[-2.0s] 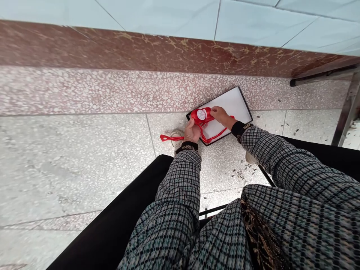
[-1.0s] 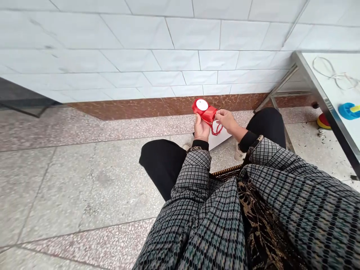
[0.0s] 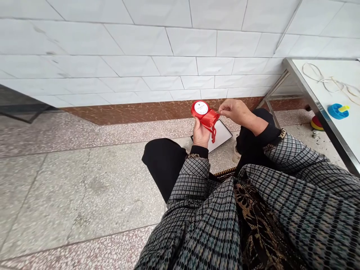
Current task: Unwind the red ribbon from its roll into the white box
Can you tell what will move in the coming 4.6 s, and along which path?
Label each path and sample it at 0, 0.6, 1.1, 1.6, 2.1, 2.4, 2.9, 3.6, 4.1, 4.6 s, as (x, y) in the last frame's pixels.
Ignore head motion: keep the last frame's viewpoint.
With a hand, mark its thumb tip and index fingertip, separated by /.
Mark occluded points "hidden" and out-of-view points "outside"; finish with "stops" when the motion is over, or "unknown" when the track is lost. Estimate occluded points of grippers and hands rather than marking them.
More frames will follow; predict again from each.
left hand: (194, 110)/(202, 105) (191, 113)/(198, 107) (196, 118)/(203, 110) (200, 116)/(205, 110) (200, 116)/(206, 113) (198, 115)/(205, 114) (197, 114)/(205, 114) (200, 119)/(206, 114) (198, 115)/(205, 113) (197, 114)/(203, 111)
right hand: (221, 113)/(218, 114) (218, 115)/(216, 119) (216, 119)/(213, 121) (215, 122)/(215, 120) (213, 124)/(217, 122) (216, 123)/(216, 124) (213, 124)/(215, 123) (210, 121)/(213, 123) (210, 110)/(213, 121) (214, 123)/(212, 124)

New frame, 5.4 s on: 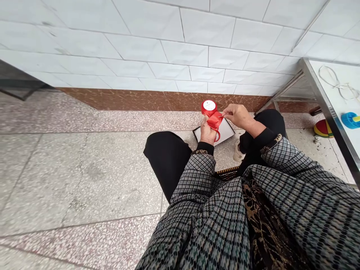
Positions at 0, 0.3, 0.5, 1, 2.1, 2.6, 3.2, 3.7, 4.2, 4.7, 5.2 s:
red ribbon roll: (209, 107) (209, 107) (209, 107) (210, 108) (204, 107) (203, 107) (203, 108) (204, 108) (200, 108) (223, 92) (242, 71)
left hand: (206, 106)/(211, 105) (206, 107)/(210, 105) (206, 106)/(210, 104) (207, 107)/(213, 105) (200, 109)/(206, 108) (198, 110)/(204, 108) (199, 109)/(205, 113) (200, 110)/(204, 112) (198, 107)/(198, 110) (220, 91)/(218, 93) (223, 79)/(215, 87)
right hand: (225, 116)/(222, 117) (226, 111)/(223, 114) (225, 112)/(221, 116) (223, 117)/(221, 117) (214, 119)/(214, 114) (215, 119)/(212, 114) (217, 118)/(212, 107) (215, 120)/(215, 110) (215, 108)/(213, 105) (226, 94)/(217, 89) (241, 77)/(238, 64)

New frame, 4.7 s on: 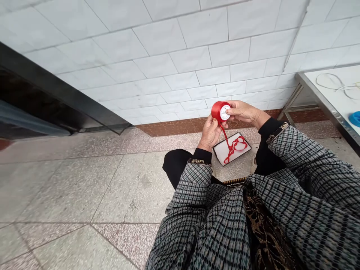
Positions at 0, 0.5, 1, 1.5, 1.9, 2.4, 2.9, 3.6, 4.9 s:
red ribbon roll: (222, 112) (232, 95) (238, 98) (238, 103) (236, 108) (235, 116) (230, 120) (230, 121) (219, 139)
left hand: (219, 111)/(219, 113) (220, 103)/(216, 110) (226, 104)/(226, 106) (226, 108)/(223, 112) (227, 111)/(227, 115) (220, 116)/(225, 127) (220, 128)/(220, 130) (217, 125)/(214, 127) (217, 115)/(210, 122)
right hand: (220, 113)/(218, 111) (230, 100)/(229, 91) (237, 101)/(234, 94) (237, 109)/(233, 102) (236, 115)/(232, 110) (238, 123)/(230, 119) (233, 127)/(225, 123) (231, 127)/(225, 124) (220, 147)/(215, 137)

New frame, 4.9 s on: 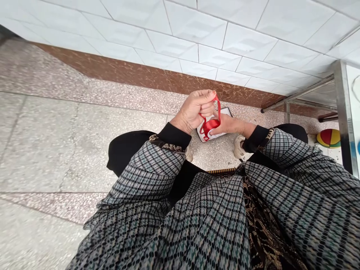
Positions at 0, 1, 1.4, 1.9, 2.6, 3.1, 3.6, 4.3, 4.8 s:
red ribbon roll: (212, 127) (225, 116) (230, 108) (238, 100) (249, 83) (250, 74) (249, 78) (241, 79) (237, 93)
left hand: (221, 94)/(209, 101) (201, 84)/(192, 91) (204, 96)/(195, 99) (210, 82)/(199, 91) (233, 88)/(221, 95) (242, 73)/(236, 73) (228, 73)/(216, 82) (239, 77)/(234, 81) (234, 96)/(228, 95)
right hand: (208, 134)/(202, 116) (221, 124)/(215, 93) (222, 117)/(223, 82) (233, 109)/(233, 64) (251, 78)/(254, 41) (257, 66)/(256, 38) (251, 74)/(255, 41) (250, 68)/(240, 47) (240, 99)/(227, 82)

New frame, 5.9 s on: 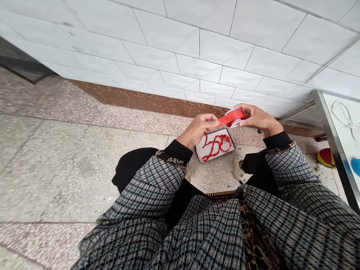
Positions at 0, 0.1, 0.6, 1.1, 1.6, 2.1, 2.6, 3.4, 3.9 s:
red ribbon roll: (235, 118) (234, 118) (231, 115) (230, 113) (227, 115) (245, 127) (288, 150) (275, 86) outside
left hand: (223, 124)/(215, 126) (223, 122)/(216, 124) (223, 117)/(213, 120) (221, 110)/(212, 117) (225, 112)/(218, 115) (241, 126)/(237, 122) (277, 146)/(261, 151) (266, 76)/(249, 82) unknown
right hand: (236, 128)/(233, 115) (236, 128)/(232, 114) (233, 121)/(229, 110) (232, 117)/(229, 109) (230, 116)/(226, 113) (244, 135)/(240, 127) (281, 167)/(283, 147) (264, 97)/(264, 87) unknown

